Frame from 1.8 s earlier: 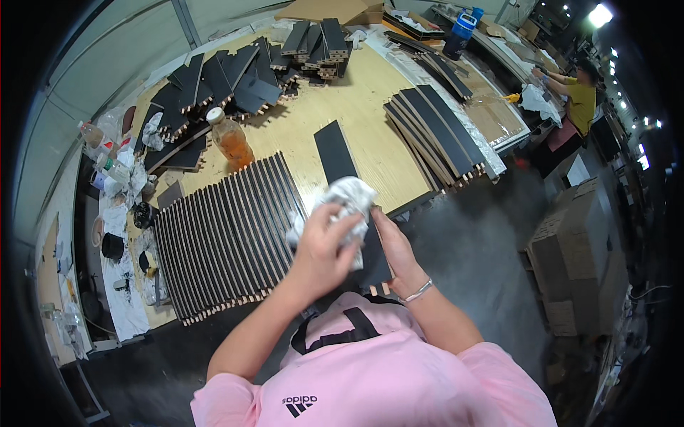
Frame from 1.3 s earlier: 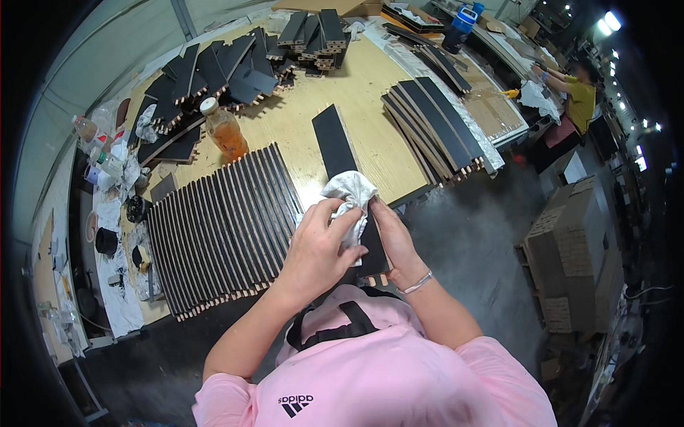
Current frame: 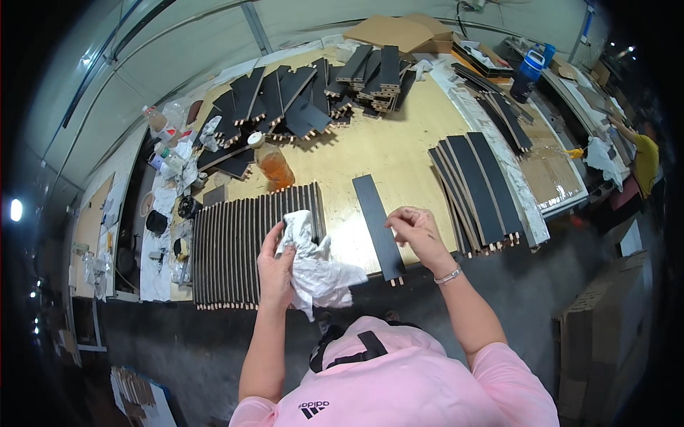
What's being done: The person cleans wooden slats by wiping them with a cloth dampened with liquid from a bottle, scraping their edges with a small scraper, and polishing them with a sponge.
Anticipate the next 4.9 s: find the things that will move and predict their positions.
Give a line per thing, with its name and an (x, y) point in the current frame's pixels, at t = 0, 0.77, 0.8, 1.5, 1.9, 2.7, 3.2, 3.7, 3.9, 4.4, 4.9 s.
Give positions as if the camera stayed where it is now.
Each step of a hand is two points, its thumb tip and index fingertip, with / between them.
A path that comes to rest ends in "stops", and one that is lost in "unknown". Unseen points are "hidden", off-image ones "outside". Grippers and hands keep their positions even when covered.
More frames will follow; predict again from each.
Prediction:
white cloth: (315, 269) (334, 243) (332, 244) (269, 241) (286, 242) (297, 243) (280, 250) (281, 249) (325, 257) (339, 246) (379, 265)
black wooden slat with dowels: (377, 226) (377, 226) (377, 226) (377, 226) (377, 226) (377, 226) (377, 226) (345, 214) (372, 214) (382, 216) (398, 255)
plastic bottle of amber liquid: (271, 162) (271, 162) (271, 162) (267, 144) (293, 199) (313, 193) (272, 151) stops
left hand: (296, 249)/(284, 225) (321, 249)/(316, 221) (317, 249)/(317, 229) (237, 228)/(240, 210) (259, 220)/(257, 196) (266, 218)/(275, 205) (244, 231)/(254, 219) (246, 225)/(255, 211) (321, 221)/(327, 202) (372, 246)/(387, 237) (395, 240)/(400, 232)
right hand: (387, 226)/(382, 227) (330, 209)/(332, 206) (325, 206)/(326, 205) (260, 160)/(269, 127) (306, 213)/(289, 179) (329, 197)/(311, 174) (263, 170)/(264, 133) (336, 202)/(350, 169) (374, 268)/(395, 243) (382, 274)/(401, 256) (412, 273)/(391, 273)

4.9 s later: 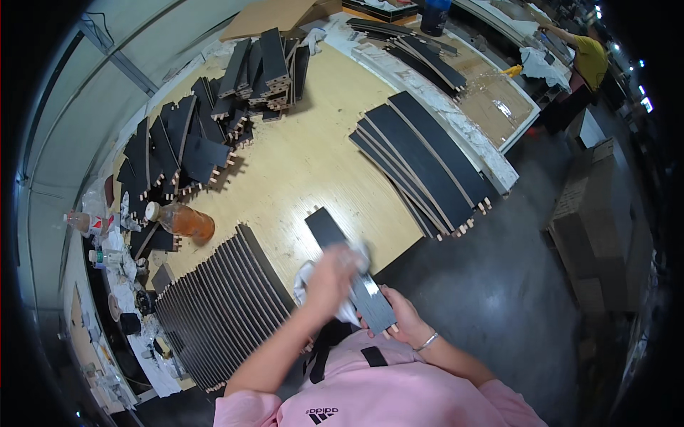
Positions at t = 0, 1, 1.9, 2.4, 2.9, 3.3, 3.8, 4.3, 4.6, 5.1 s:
white cloth: (344, 288) (354, 281) (325, 307) (262, 293) (220, 307) stops
black wooden slat with dowels: (358, 280) (367, 274) (423, 198) (334, 306) (260, 344) (190, 350) (187, 346) (193, 336) (215, 332) (238, 336)
small black scraper blade: hidden hidden hidden hidden hidden (131, 316) (129, 307) (145, 323) (168, 329) (170, 328)
left hand: (348, 264)/(349, 252) (348, 278)/(355, 260) (293, 309)/(293, 302) (219, 289)/(211, 272) (249, 351)/(250, 334) (139, 325)/(134, 317) (132, 313)/(133, 314) (148, 337)/(147, 335) (159, 337)/(162, 332) (163, 337)/(164, 330)
right hand: (381, 289)/(359, 297) (408, 278)/(383, 295) (445, 266)/(463, 223) (388, 349)/(389, 307) (301, 380)/(298, 353) (223, 383)/(218, 362) (209, 380)/(208, 362) (214, 376)/(215, 350) (230, 385)/(236, 352) (247, 394)/(252, 360)

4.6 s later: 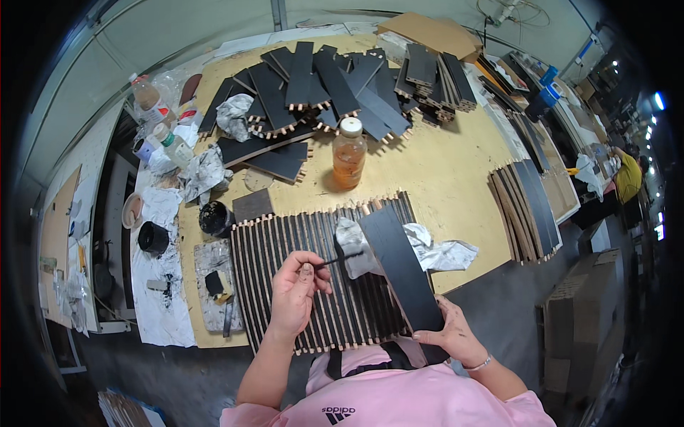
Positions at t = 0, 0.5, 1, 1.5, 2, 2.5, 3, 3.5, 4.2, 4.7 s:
white cloth: (423, 248) (423, 248) (423, 248) (423, 248) (423, 248) (397, 255) (417, 207) (417, 227) stops
black wooden slat with dowels: (404, 278) (422, 288) (430, 292) (428, 291) (439, 281) (441, 276) (446, 278) (507, 235) (500, 216) (502, 222)
small black scraper blade: (338, 259) (366, 257) (373, 254) (374, 252) (197, 218) hidden hidden hidden hidden hidden
left hand: (309, 266)/(314, 260) (340, 266)/(348, 258) (349, 262)/(356, 254) (350, 263)/(357, 256) (201, 223)/(200, 209) (381, 268)/(386, 241) (393, 212)/(414, 197) (360, 247)/(366, 238) (385, 260)/(383, 253) (384, 263)/(380, 253)
right hand: (410, 339)/(415, 304) (428, 349)/(432, 314) (437, 351)/(439, 321) (435, 350)/(437, 320) (441, 334)/(448, 305) (439, 323)/(445, 297) (446, 327)/(454, 304) (504, 275)/(521, 255) (504, 248)/(515, 234) (471, 241)/(475, 234)

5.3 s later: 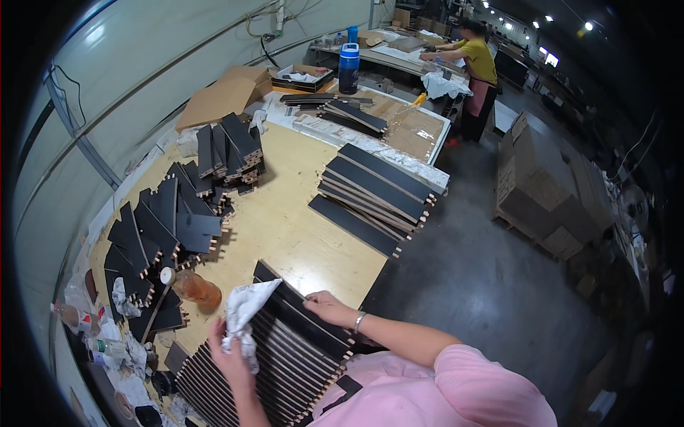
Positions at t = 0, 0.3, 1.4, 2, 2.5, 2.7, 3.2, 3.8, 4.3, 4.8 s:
white cloth: (244, 315) (292, 296) (320, 335) (332, 337) (319, 320) (285, 352) (213, 299) (256, 334) (335, 334) (283, 323)
black wooden slat with dowels: (302, 310) (314, 326) (298, 313) (311, 300) (295, 294) (303, 288) (285, 334) (278, 319) (309, 279) (291, 294)
left hand: (237, 338)/(226, 322) (296, 318)/(298, 296) (322, 336)/(325, 326) (340, 352)/(333, 333) (338, 334)/(334, 320) (284, 348)/(273, 334) (201, 287)/(208, 283) (251, 311)/(248, 306) (338, 365)/(353, 350) (276, 324)/(274, 306)
right hand: (303, 305)/(308, 311) (308, 309)/(297, 311) (316, 306)/(303, 319) (317, 297)/(303, 307) (315, 289)/(299, 302) (321, 272)/(302, 288) (324, 331)/(310, 342) (315, 341)/(309, 302) (333, 265)/(310, 278) (313, 277)/(290, 290)

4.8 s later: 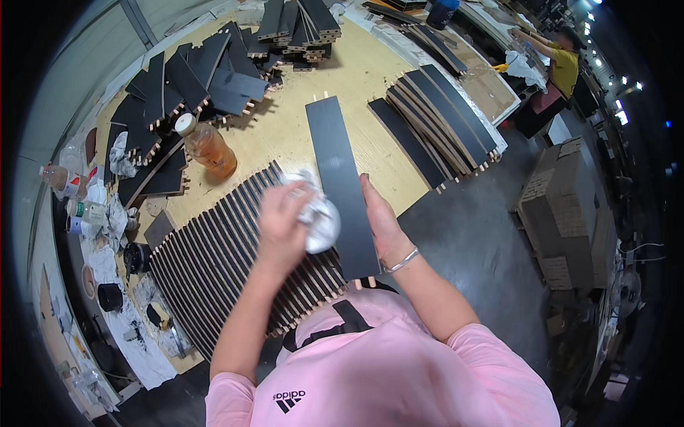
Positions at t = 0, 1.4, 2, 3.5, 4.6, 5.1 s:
white cloth: (316, 217) (237, 220) stops
black wooden slat with dowels: (342, 184) (330, 195) (357, 189) (361, 193) (369, 192) (367, 199)
small black scraper blade: hidden (133, 261) (292, 297) (300, 291) (298, 290) (278, 277)
left hand: (303, 217)/(311, 193) (136, 269)/(129, 266) (278, 306)/(276, 295) (283, 304)/(284, 295) (285, 300)/(290, 299) (263, 289)/(268, 287)
right hand: (365, 176)/(330, 182) (320, 207)/(324, 166) (351, 176)/(350, 151) (359, 178)/(358, 150) (368, 180)/(367, 153) (369, 187)/(363, 157)

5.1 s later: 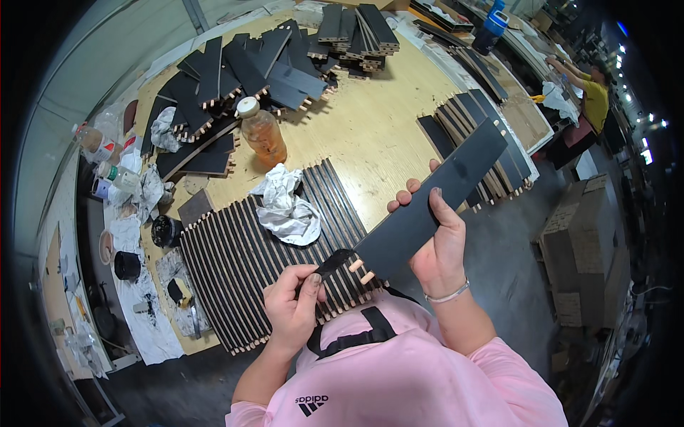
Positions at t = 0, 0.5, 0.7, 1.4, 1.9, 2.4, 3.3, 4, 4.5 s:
white cloth: (286, 207) (286, 207) (286, 207) (286, 207) (286, 207) (286, 207) (234, 215) (285, 244) (195, 289)
black wooden slat with dowels: (431, 201) (434, 205) (435, 205) (421, 199) (384, 209) (370, 221) (302, 227) (258, 182) (290, 235)
small black scraper blade: (331, 264) (333, 266) (336, 267) (333, 263) (261, 217) (153, 233) hidden hidden hidden
left hand: (315, 274)/(319, 273) (318, 277)/(322, 274) (318, 278)/(323, 277) (317, 275)/(320, 273) (245, 235)/(249, 228) (148, 240)/(146, 235) (209, 201)/(212, 194) (213, 302)/(200, 267) (178, 287)/(167, 268)
right hand: (436, 190)/(430, 162) (440, 197)/(435, 166) (440, 198)/(436, 166) (410, 224)/(393, 203) (386, 240)/(380, 232) (376, 235)/(372, 218) (311, 224)/(311, 192) (304, 199)/(291, 188) (288, 250)/(297, 221)

